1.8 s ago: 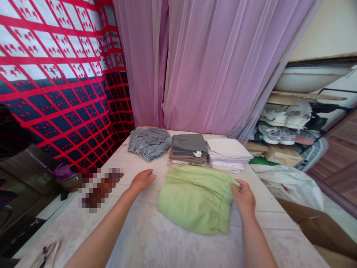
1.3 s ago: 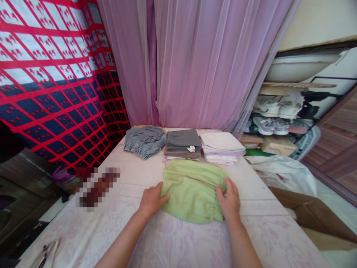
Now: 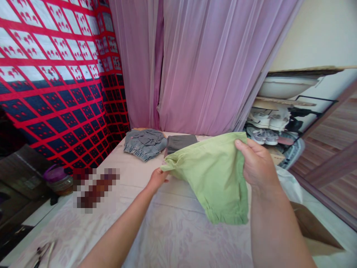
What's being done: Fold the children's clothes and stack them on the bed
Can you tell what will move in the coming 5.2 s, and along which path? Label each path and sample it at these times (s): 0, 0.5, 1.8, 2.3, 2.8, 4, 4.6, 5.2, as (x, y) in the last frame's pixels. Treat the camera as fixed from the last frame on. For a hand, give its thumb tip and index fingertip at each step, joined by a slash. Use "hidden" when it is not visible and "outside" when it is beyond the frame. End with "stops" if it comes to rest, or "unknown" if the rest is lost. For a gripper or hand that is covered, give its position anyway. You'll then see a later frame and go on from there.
light green shorts: (215, 171) (177, 165) (172, 205) (166, 201) (164, 202) (165, 201) (165, 200) (164, 198)
left hand: (172, 169)/(172, 169) (144, 168)/(145, 167) (196, 194)/(197, 184) (189, 191)/(194, 181) (189, 187)/(193, 180) (191, 198)/(192, 187) (188, 195)/(191, 191) (190, 197)/(192, 192)
right hand: (233, 142)/(226, 138) (232, 168)/(228, 166) (217, 217)/(224, 223) (195, 212)/(192, 213) (182, 217)/(180, 215) (208, 231)/(207, 236) (192, 231)/(188, 230) (202, 225)/(200, 233)

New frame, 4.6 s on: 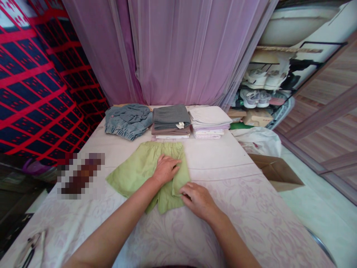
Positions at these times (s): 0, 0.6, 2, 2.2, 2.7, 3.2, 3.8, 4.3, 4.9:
light green shorts: (155, 176) (155, 174) (161, 168) (161, 171) (158, 172) (158, 175) (160, 175) (163, 173) (165, 173)
left hand: (179, 167)/(182, 163) (180, 169)/(183, 164) (183, 167)/(186, 159) (170, 167)/(172, 159) (119, 170)/(118, 168) (117, 173)/(117, 175) (135, 176)/(137, 172) (150, 183)/(152, 179) (153, 188)/(157, 186)
right hand: (183, 197)/(180, 197) (192, 192)/(190, 198) (192, 167)/(189, 159) (179, 168)/(181, 156) (176, 173)/(178, 162) (139, 160)/(138, 151) (148, 150)/(147, 152) (147, 147)/(148, 151) (151, 147)/(150, 145)

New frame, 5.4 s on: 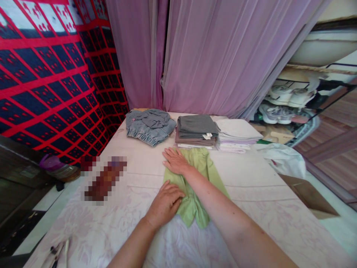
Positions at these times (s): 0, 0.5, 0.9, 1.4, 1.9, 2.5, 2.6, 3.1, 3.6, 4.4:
light green shorts: (193, 185) (191, 185) (196, 181) (199, 182) (198, 178) (192, 172) (193, 172) (192, 174) (198, 178) (195, 173)
left hand: (180, 200)/(186, 198) (181, 205)/(184, 203) (179, 221)/(186, 204) (189, 209)/(188, 204) (180, 200)/(185, 198) (184, 181)/(181, 177) (181, 176)/(178, 170) (169, 183)/(167, 171) (191, 192)/(194, 186) (210, 191)/(208, 190)
right hand: (163, 161)/(162, 152) (181, 170)/(175, 167) (200, 224)/(193, 207) (200, 222)/(193, 199) (205, 204)/(196, 200) (204, 182)/(202, 173) (204, 182)/(202, 174) (208, 190)/(206, 176) (228, 193)/(225, 196) (224, 202)/(219, 196)

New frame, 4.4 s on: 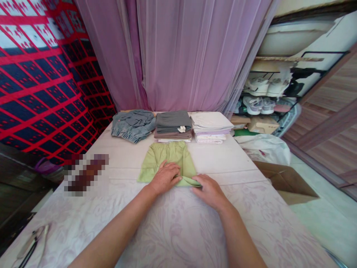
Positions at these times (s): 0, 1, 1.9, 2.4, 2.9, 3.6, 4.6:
left hand: (181, 178)/(179, 178) (178, 192)/(179, 176) (178, 190)/(179, 175) (174, 179)/(179, 175) (178, 189)/(181, 174) (186, 178)/(188, 173) (183, 182)/(189, 177)
right hand: (193, 188)/(191, 183) (193, 177)/(188, 175) (192, 180)/(186, 178) (195, 181)/(189, 177) (197, 181)/(190, 175) (200, 174)/(194, 162) (200, 150)/(194, 148)

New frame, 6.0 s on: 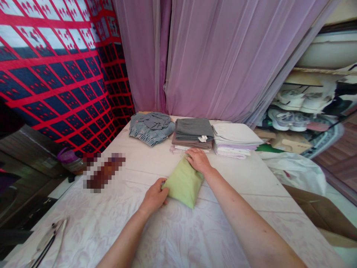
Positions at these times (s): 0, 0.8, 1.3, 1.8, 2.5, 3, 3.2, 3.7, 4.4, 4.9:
light green shorts: (185, 181) (185, 179) (189, 178) (199, 178) (196, 186) (185, 178) (184, 178) (184, 185) (179, 185) (179, 184)
left hand: (167, 189)/(169, 183) (169, 184)/(168, 184) (195, 194)/(200, 185) (215, 198)/(218, 187) (173, 165)/(170, 165) (168, 175)/(167, 167) (177, 189)/(176, 178) (192, 207)/(186, 213) (202, 243)/(212, 226) (205, 237)/(214, 215)
right hand: (187, 157)/(185, 153) (195, 180)/(190, 174) (201, 162)/(204, 157) (219, 175)/(216, 162) (214, 169)/(217, 157) (207, 174)/(204, 173) (209, 193)/(206, 193) (209, 190)/(202, 191) (210, 184)/(206, 183) (199, 181)/(203, 181)

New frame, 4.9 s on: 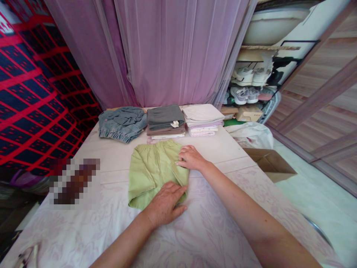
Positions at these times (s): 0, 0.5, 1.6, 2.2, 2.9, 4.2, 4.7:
left hand: (185, 209)/(190, 189) (188, 200)/(189, 189) (187, 179)/(186, 164) (173, 169)/(175, 163) (173, 157)/(174, 153) (149, 170)/(149, 160) (144, 194)/(140, 178)
right hand: (177, 165)/(181, 163) (180, 157)/(184, 160) (187, 158)/(191, 162) (178, 165)/(177, 161) (180, 168)/(175, 168) (184, 176)/(179, 177) (186, 182)/(180, 180)

